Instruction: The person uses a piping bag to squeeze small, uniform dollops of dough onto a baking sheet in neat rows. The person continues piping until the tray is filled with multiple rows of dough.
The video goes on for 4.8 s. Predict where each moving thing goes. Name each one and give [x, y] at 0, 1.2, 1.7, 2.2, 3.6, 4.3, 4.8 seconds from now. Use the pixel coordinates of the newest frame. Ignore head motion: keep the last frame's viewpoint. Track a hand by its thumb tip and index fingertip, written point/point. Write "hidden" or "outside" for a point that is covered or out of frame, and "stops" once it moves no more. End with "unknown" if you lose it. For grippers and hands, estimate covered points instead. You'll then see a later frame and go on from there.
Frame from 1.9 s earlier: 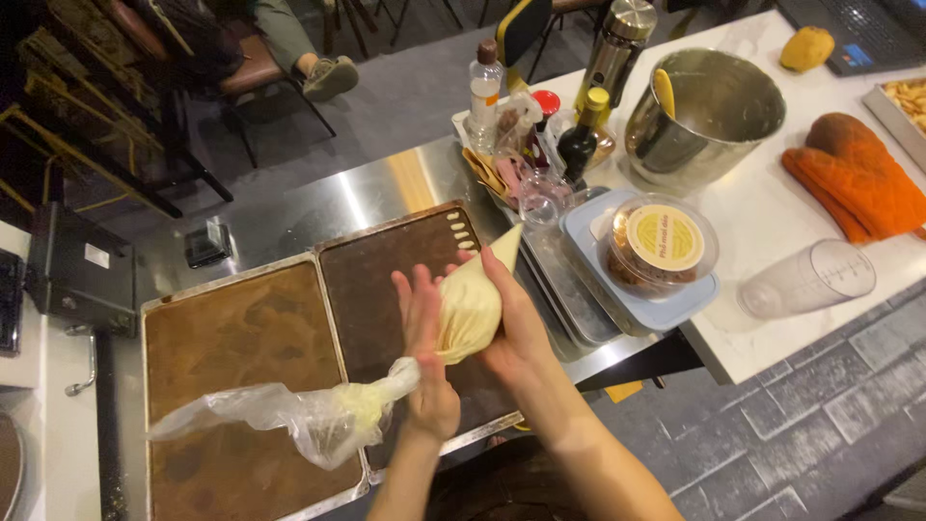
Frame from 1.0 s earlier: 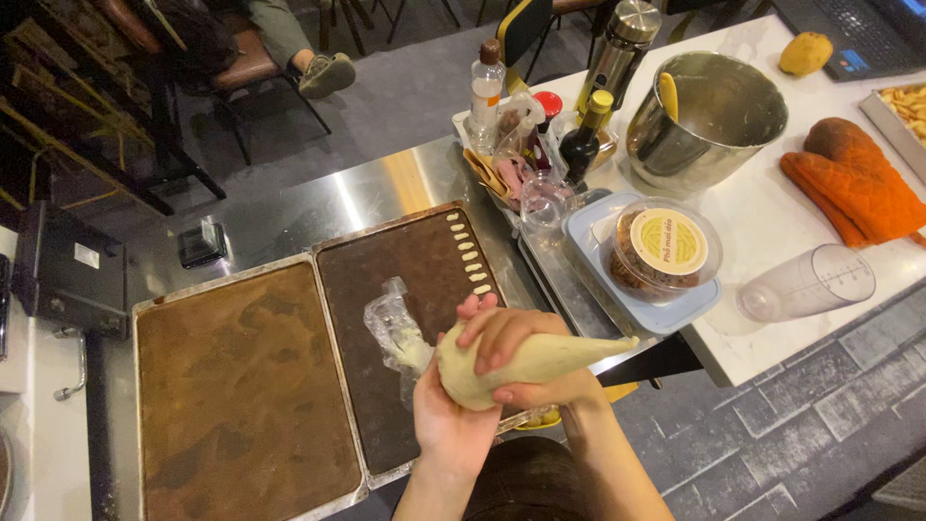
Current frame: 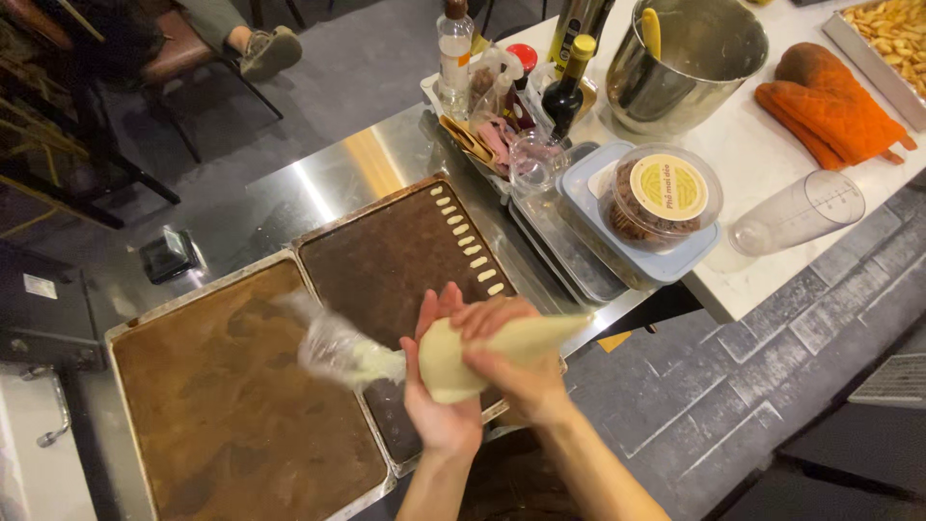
clear piping bag filled with dough: [463, 356] [494, 370] [491, 344] [488, 347] [485, 378] [502, 371] [502, 380]
left hand: [401, 346]/[432, 302] [428, 387]/[470, 362] [453, 356]/[478, 335] [446, 364]/[473, 347] [440, 403]/[470, 385] [455, 383]/[487, 371] [456, 396]/[486, 382]
right hand: [473, 353]/[488, 332] [524, 355]/[502, 348] [518, 327]/[491, 335] [513, 325]/[485, 339] [513, 349]/[486, 365] [529, 351]/[502, 369] [529, 356]/[502, 375]

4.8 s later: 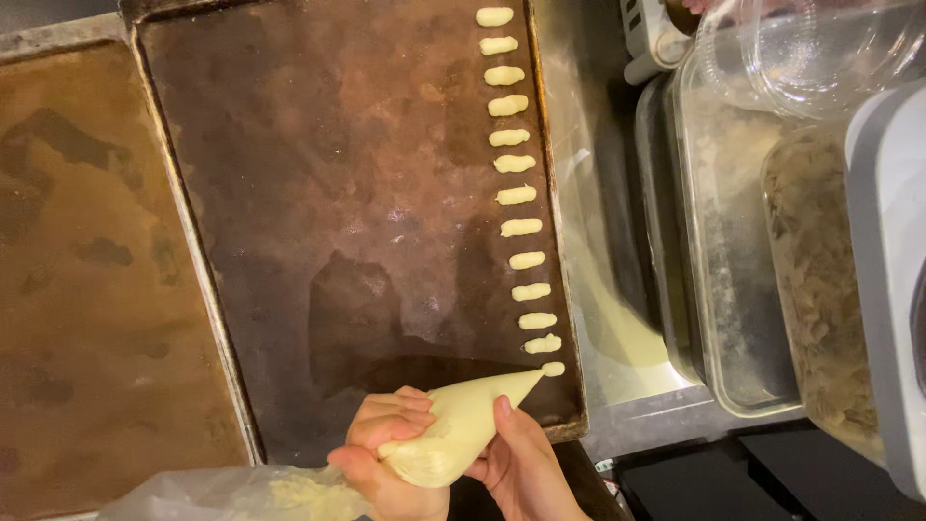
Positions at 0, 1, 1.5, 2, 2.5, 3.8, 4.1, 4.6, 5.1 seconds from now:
clear piping bag filled with dough: [446, 431] [452, 451] [455, 452] [441, 456] [434, 465] [323, 13] outside outside outside
left hand: [343, 471]/[417, 432] [358, 491]/[424, 447] [348, 483]/[422, 451] [333, 496]/[408, 461] [356, 499]/[421, 457] [144, 0]/outside outside outside outside
right hand: [510, 397]/[460, 394] [512, 419]/[467, 409] [516, 420]/[471, 411] [500, 421]/[457, 414] [480, 443]/[452, 410] outside outside outside outside

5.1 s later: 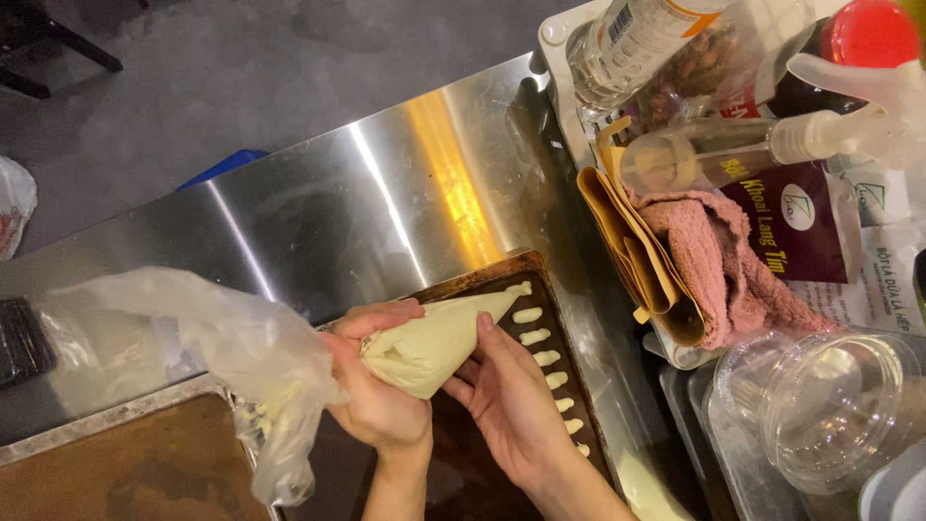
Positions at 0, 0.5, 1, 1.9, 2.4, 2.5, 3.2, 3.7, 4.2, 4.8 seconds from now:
clear piping bag filled with dough: [421, 349] [425, 351] [385, 390] [390, 368] [387, 373] [386, 374] [383, 401] [409, 392] [407, 396] [405, 405]
left hand: [325, 338]/[395, 323] [359, 337]/[404, 325] [247, 396]/[350, 375] [268, 365]/[362, 351] [266, 374]/[350, 360] [265, 373]/[348, 359] [248, 415]/[347, 385] [294, 388]/[382, 378] [291, 397]/[376, 385] [283, 417]/[371, 397]
right hand: [490, 315]/[445, 317] [495, 322]/[449, 320] [476, 347]/[436, 327] [459, 331]/[416, 334] [455, 335]/[413, 339] [455, 335]/[414, 338] [461, 355]/[418, 348] [475, 354]/[428, 361] stops

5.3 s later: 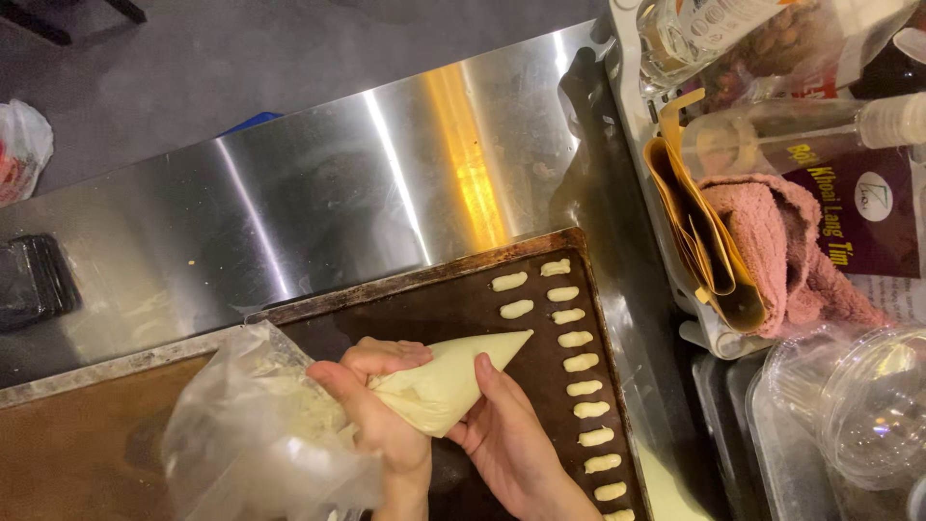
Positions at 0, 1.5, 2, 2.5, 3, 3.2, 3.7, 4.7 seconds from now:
clear piping bag filled with dough: [434, 385] [421, 430] [448, 441] [454, 437] [448, 442] [444, 445] [437, 447] [459, 469]
left hand: [318, 378]/[403, 370] [309, 419]/[394, 390] [340, 448]/[434, 431] [350, 450]/[440, 433] [334, 459]/[425, 445] [330, 462]/[421, 449] [330, 462]/[414, 448] [355, 470]/[435, 471]
right hand: [490, 357]/[442, 362] [464, 438]/[459, 382] [513, 403]/[471, 393] [508, 399]/[463, 393] [499, 405]/[456, 401] [496, 409]/[455, 402] [489, 407]/[447, 402] [509, 436]/[460, 440]

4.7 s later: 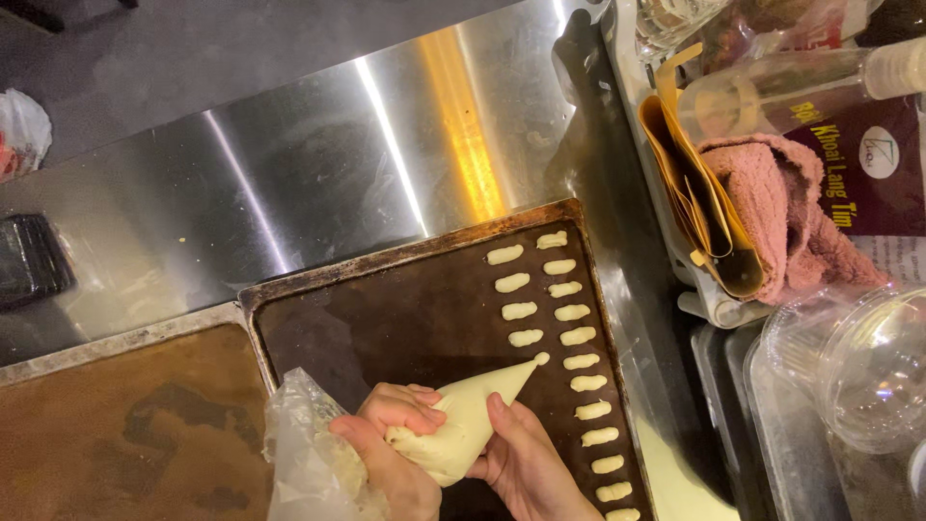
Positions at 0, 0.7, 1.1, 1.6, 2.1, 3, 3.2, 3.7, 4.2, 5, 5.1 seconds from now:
clear piping bag filled with dough: [450, 426] [429, 431] [394, 462] [408, 473] [418, 430] [407, 442] [405, 443] [417, 467] [424, 463] [401, 501] [395, 508]
left hand: [343, 433]/[426, 429] [316, 444]/[401, 435] [302, 456]/[365, 421] [313, 455]/[379, 412] [301, 456]/[398, 433] [283, 473]/[379, 454] [278, 474]/[382, 461] [288, 499]/[388, 481] [292, 487]/[392, 482] outside outside
right hand: [499, 391]/[452, 399] [475, 398]/[433, 403] [430, 489]/[423, 436] [440, 504]/[441, 465] [475, 395]/[440, 385] [462, 407]/[431, 396] [460, 407]/[427, 399] [473, 434]/[441, 419] [474, 431]/[440, 419] [456, 463]/[428, 445] [455, 477]/[429, 453]

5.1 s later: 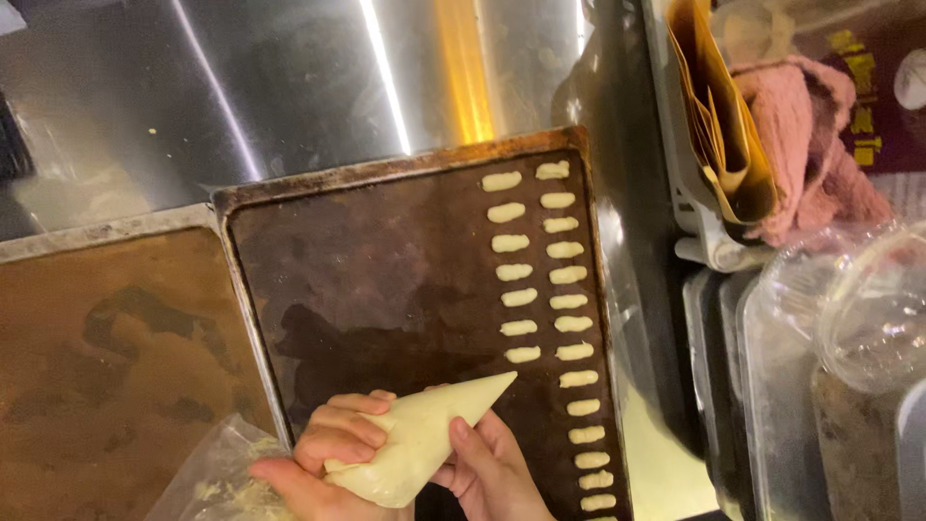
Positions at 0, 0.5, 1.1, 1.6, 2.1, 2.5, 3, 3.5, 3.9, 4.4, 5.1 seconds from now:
clear piping bag filled with dough: [399, 444] [436, 435] [429, 441] [414, 454] [415, 471] [433, 462] [428, 466] [413, 469] [423, 491] [427, 489] [415, 496]
left hand: [257, 484]/[367, 466] [306, 458]/[409, 451] [291, 452]/[392, 460] [272, 471]/[376, 476] [269, 486]/[370, 487] [303, 472]/[399, 475] [292, 478]/[384, 487] [280, 495]/[374, 487] [283, 516]/[383, 510] [292, 507]/[384, 510] [290, 513]/[379, 506]
right hand: [461, 419]/[435, 395] [494, 409]/[456, 388] [486, 417]/[446, 397] [471, 426]/[436, 404] [485, 449]/[444, 418] [494, 437]/[453, 421] [488, 440]/[445, 424] [473, 439]/[433, 426] [486, 460]/[448, 436] [488, 460]/[448, 440] [464, 472]/[439, 443]

